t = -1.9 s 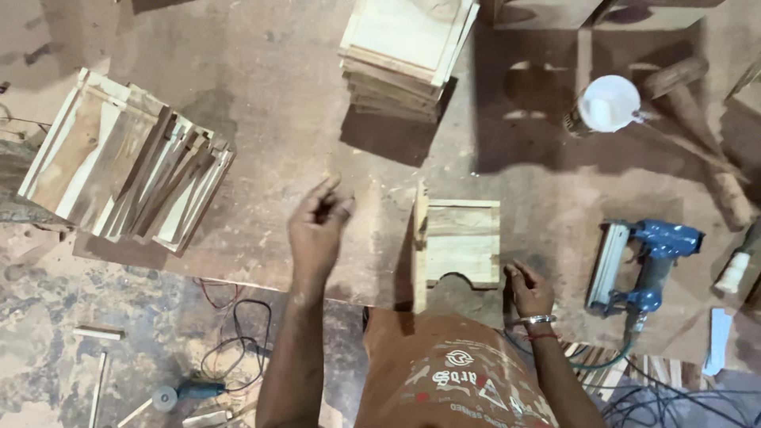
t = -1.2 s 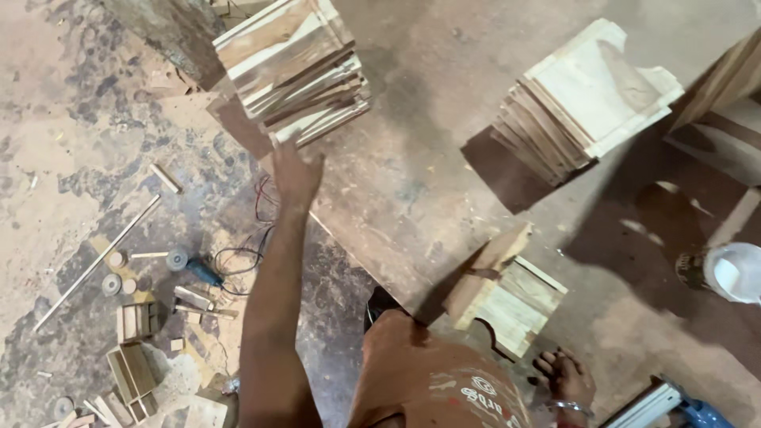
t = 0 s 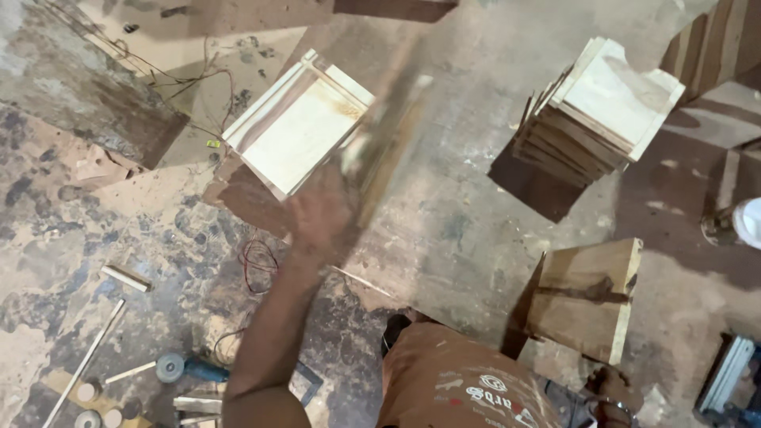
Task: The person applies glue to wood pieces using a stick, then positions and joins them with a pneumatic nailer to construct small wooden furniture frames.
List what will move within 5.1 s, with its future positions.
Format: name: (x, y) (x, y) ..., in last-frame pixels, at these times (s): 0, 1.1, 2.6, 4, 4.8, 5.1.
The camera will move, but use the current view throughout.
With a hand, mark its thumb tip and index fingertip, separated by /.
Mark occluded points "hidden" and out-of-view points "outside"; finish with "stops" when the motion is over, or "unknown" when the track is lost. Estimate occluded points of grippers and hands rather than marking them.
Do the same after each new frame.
wooden panel with brown streaked grain: (383, 149) (409, 217) outside outside outside outside
flat wooden glue stick: outside outside outside outside (734, 309) (754, 343)
left hand: (353, 177)/(334, 157) (422, 261)/(410, 259) (710, 427)/(686, 377) (686, 367)/(713, 341) (710, 369)/(730, 344) (717, 360)/(729, 335)
right hand: (602, 345)/(615, 347) (584, 362)/(580, 358) outside/(744, 387) outside (740, 315)/(728, 314) outside/(753, 350)

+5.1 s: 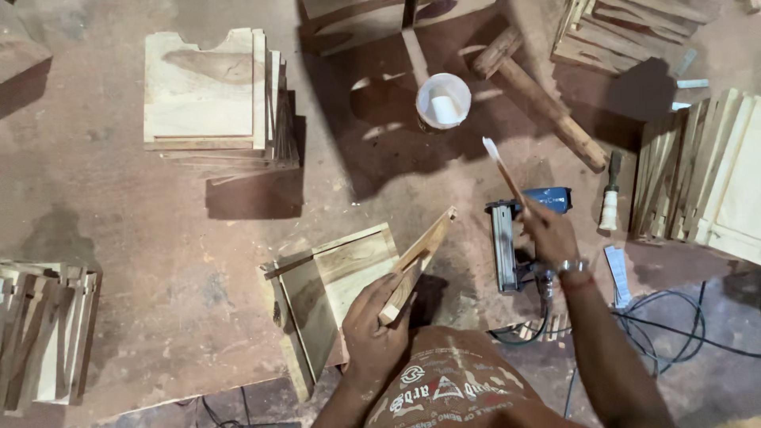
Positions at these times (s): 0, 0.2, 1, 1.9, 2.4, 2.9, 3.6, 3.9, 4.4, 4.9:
wooden panel with brown streaked grain: (415, 266) (426, 268) (433, 275) (432, 283) (432, 279) (427, 280) (423, 280) stops
flat wooden glue stick: (518, 197) (526, 247) (507, 277) (555, 260) (534, 251) (542, 283) (544, 267) (530, 303) (499, 315) (499, 338)
left hand: (409, 297)/(398, 274) (419, 301)/(410, 273) (424, 320)/(426, 284) (413, 331)/(427, 293) (431, 328)/(425, 292) (411, 328)/(423, 291) (408, 331)/(420, 292) (406, 326)/(415, 288) (423, 319)/(424, 282) (431, 320)/(422, 284)
right hand: (524, 211)/(519, 204) (522, 261)/(527, 236) (502, 288)/(503, 269) (543, 263)/(532, 244) (539, 266)/(535, 246) (537, 286)/(527, 265) (532, 276)/(518, 257) (528, 308)/(515, 286) (497, 318)/(486, 293) (501, 345)/(495, 325)

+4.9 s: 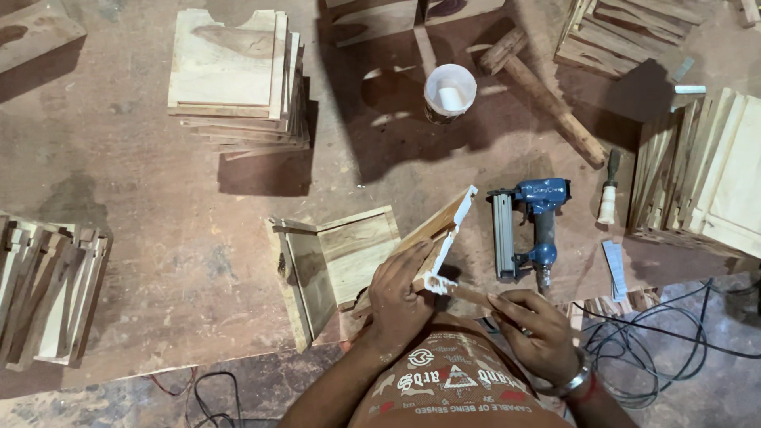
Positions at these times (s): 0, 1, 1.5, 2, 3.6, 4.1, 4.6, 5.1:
flat wooden glue stick: (499, 306) (506, 315) (528, 273) (532, 271) hidden hidden hidden (487, 261)
left hand: (435, 282)/(428, 243) (437, 282)/(431, 242) (418, 281)/(429, 242) (420, 277)/(425, 242) unknown
right hand: (501, 313)/(496, 291) (517, 322)/(504, 301) (530, 284)/(529, 261) (535, 283)/(531, 259) unknown

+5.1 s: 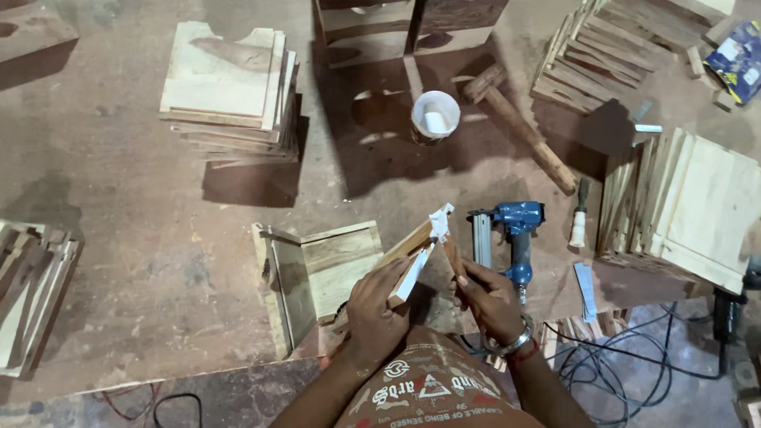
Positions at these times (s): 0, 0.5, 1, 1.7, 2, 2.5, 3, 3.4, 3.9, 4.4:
flat wooden glue stick: (461, 273) (463, 288) (479, 302) (488, 269) (496, 271) (504, 267) (516, 264) (487, 185) (486, 166) (484, 149)
left hand: (399, 297)/(405, 259) (407, 292)/(404, 260) (398, 298)/(405, 262) (397, 300)/(407, 263) (405, 294)/(410, 263) (404, 299)/(412, 262) (406, 300)/(413, 264) (405, 294)/(408, 262) (395, 284)/(393, 251) (395, 286)/(387, 259)
right hand: (464, 280)/(457, 260) (465, 291)/(462, 272) (478, 306)/(471, 288) (480, 279)/(479, 261) (492, 283)/(491, 264) (498, 278)/(502, 260) (507, 273)/(509, 256) (481, 195)/(480, 181) (483, 181)/(483, 167) (487, 150)/(484, 143)

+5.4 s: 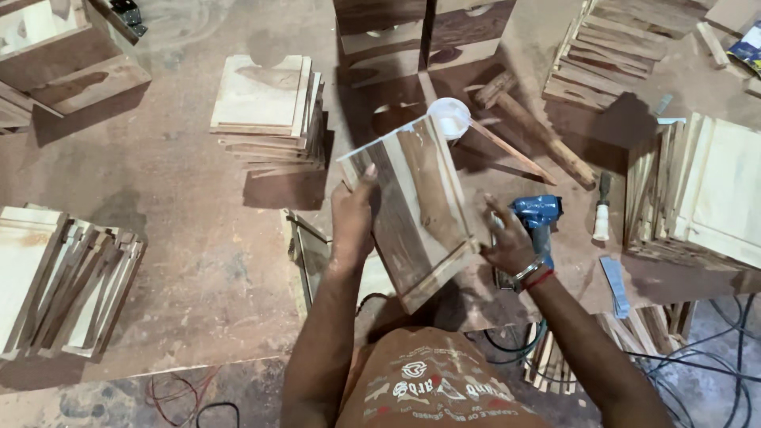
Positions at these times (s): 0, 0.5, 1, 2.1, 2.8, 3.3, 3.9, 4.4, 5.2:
wooden panel with brown streaked grain: (415, 212) (489, 209) (547, 221) (567, 229) (545, 238) (529, 237) (454, 226) (425, 237) (429, 258)
L-shaped wooden panel assembly: (327, 259) (327, 259) (327, 259) (337, 265) (337, 272) (339, 266) (343, 262) (345, 267) (351, 273)
left hand: (371, 171)/(371, 189) (392, 215)/(420, 202) (452, 283)/(441, 250) (398, 265)/(387, 243) (408, 303)/(390, 262) (388, 320)/(374, 264) (361, 330)/(358, 316) (268, 278)/(269, 275) (367, 233)/(371, 224)
right hand: (478, 245)/(482, 212) (472, 293)/(463, 253) (515, 275)/(513, 267) (536, 276)/(533, 292) (526, 284)/(526, 298) (513, 284)/(511, 284) (460, 262)/(462, 265) (430, 265)/(431, 260) (438, 292)/(431, 281)

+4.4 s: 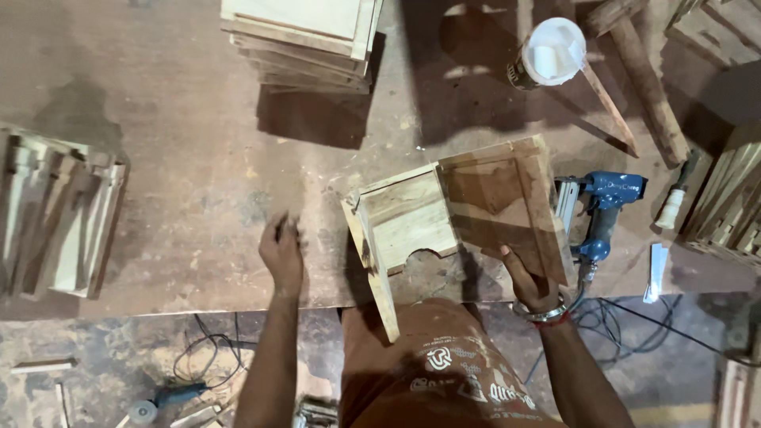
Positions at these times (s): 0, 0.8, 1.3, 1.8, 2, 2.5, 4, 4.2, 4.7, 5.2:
wooden panel with brown streaked grain: (508, 212) (495, 225) (490, 238) (493, 240) (494, 242) (495, 242) (475, 243) (474, 245) (479, 247) (477, 232)
left hand: (293, 220)/(291, 211) (419, 174)/(423, 160) (425, 182)/(434, 167) (424, 182)/(434, 166) (424, 182)/(434, 167) (425, 184)/(427, 170) (421, 178)/(427, 164) stops
right hand: (507, 250)/(509, 241) (499, 270)/(496, 258) (479, 277)/(477, 258) (480, 275)/(479, 257) (481, 275)/(480, 256) (479, 274)/(479, 256) (464, 264)/(464, 245) (463, 262)/(463, 243) (463, 252)/(463, 232) (538, 247)/(546, 230)

